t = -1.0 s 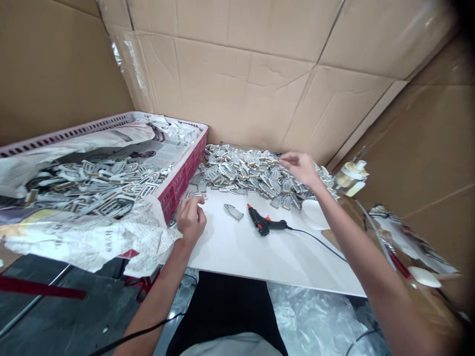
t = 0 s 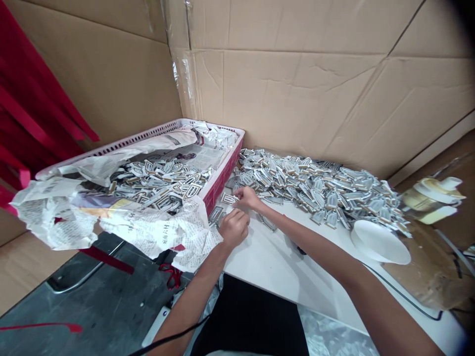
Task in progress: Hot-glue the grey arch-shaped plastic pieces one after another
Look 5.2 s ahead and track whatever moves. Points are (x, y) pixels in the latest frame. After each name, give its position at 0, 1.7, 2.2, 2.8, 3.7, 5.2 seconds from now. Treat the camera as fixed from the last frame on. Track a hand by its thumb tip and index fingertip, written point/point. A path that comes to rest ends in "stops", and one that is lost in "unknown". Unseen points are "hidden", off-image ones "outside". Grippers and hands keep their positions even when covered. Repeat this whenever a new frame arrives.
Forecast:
grey arch-shaped plastic piece: (229, 199) (306, 207) (321, 227) (309, 210) (304, 217) (315, 215)
left hand: (241, 222)/(247, 227) (307, 209)/(295, 203) (321, 228)/(311, 220) (310, 215)/(304, 212) (302, 214)/(294, 205) (304, 208)/(298, 204)
right hand: (233, 205)/(233, 198) (366, 241)/(356, 232) (375, 237)/(367, 234) (373, 224)/(372, 224) (383, 227)/(376, 221) outside/(391, 213)

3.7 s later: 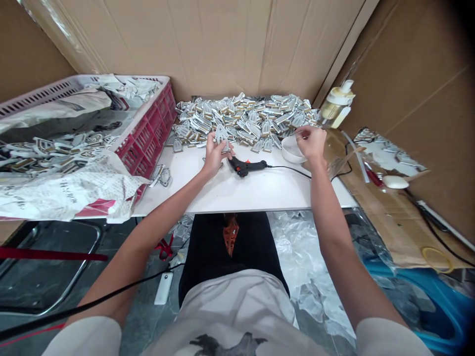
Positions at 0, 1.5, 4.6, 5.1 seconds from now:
left hand: (229, 141)/(222, 136) (222, 131)/(222, 132) (210, 131)/(215, 129) (208, 131)/(215, 129)
right hand: (298, 135)/(295, 132) (320, 118)/(280, 106) unknown

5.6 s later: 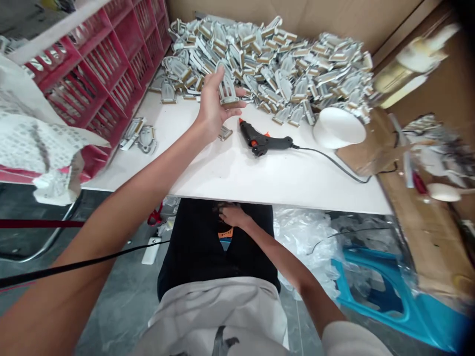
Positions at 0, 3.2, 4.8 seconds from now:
grey arch-shaped plastic piece: (227, 86) (263, 84) (251, 93)
left hand: (226, 57)/(229, 64) (268, 70)/(262, 83) (252, 82)/(250, 90)

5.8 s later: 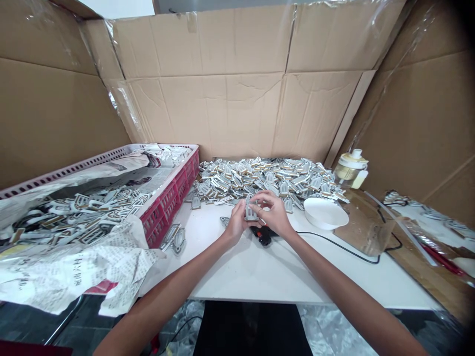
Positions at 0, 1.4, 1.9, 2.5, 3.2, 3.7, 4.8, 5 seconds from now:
black and orange hot glue gun: (263, 235) (264, 232) (279, 213) (273, 220) (273, 219) (274, 218) (280, 212) (278, 215)
left hand: (249, 200)/(252, 204) (251, 205)/(247, 203) (252, 206)/(248, 207) (255, 207)/(251, 209) (255, 208)/(252, 210) (255, 208)/(252, 210) (259, 212)/(257, 213) (249, 202)/(248, 201)
right hand: (252, 205)/(251, 202) (283, 235)/(264, 220) (278, 221)/(278, 221) (276, 227)/(273, 223) (275, 227)/(278, 229) (275, 226)/(279, 227) (281, 218)/(281, 218) (279, 222)/(280, 221)

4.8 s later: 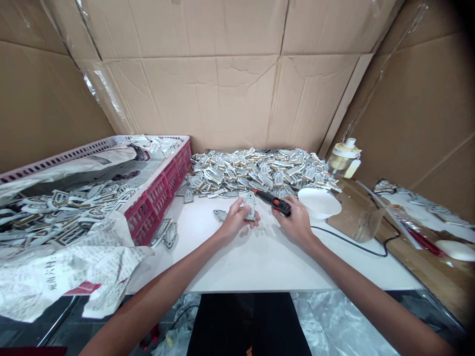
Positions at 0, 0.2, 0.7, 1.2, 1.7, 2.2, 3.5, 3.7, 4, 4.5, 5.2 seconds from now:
black and orange hot glue gun: (275, 203) (273, 206) (271, 212) (271, 210) (270, 210) (270, 210) (260, 218) (255, 221) stops
grey arch-shaped plastic piece: (249, 206) (241, 194) (233, 192) (239, 195) (241, 196) (241, 196) (232, 192) (235, 194) (232, 188) (249, 152) hidden
left hand: (254, 204)/(252, 204) (243, 193)/(242, 193) (237, 190)/(235, 190) (244, 194)/(241, 193) (246, 197)/(243, 194) (246, 197)/(244, 194) (222, 182)/(236, 184) (225, 183)/(242, 187) (222, 181)/(235, 181) (212, 180)/(215, 180) (206, 180)/(206, 180)
right hand: (275, 209)/(276, 209) (274, 213)/(275, 212) (272, 220)/(274, 219) (274, 219)/(276, 218) (274, 219)/(278, 217) (273, 219)/(277, 217) (272, 216)/(266, 204) (245, 206)/(246, 193) (234, 193)/(235, 177) (241, 151)/(246, 152) (229, 215)/(225, 203)

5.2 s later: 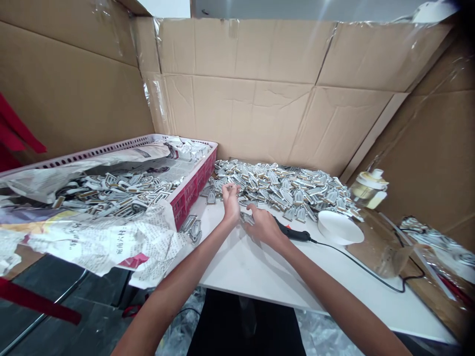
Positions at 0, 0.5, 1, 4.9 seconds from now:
grey arch-shaped plastic piece: (247, 219) (265, 212) (262, 208) hidden
left hand: (235, 186)/(235, 187) (256, 200)/(261, 203) (258, 206)/(260, 203) unknown
right hand: (250, 222)/(248, 211) (276, 203)/(279, 200) (327, 223)/(329, 225) (205, 204)/(208, 204)

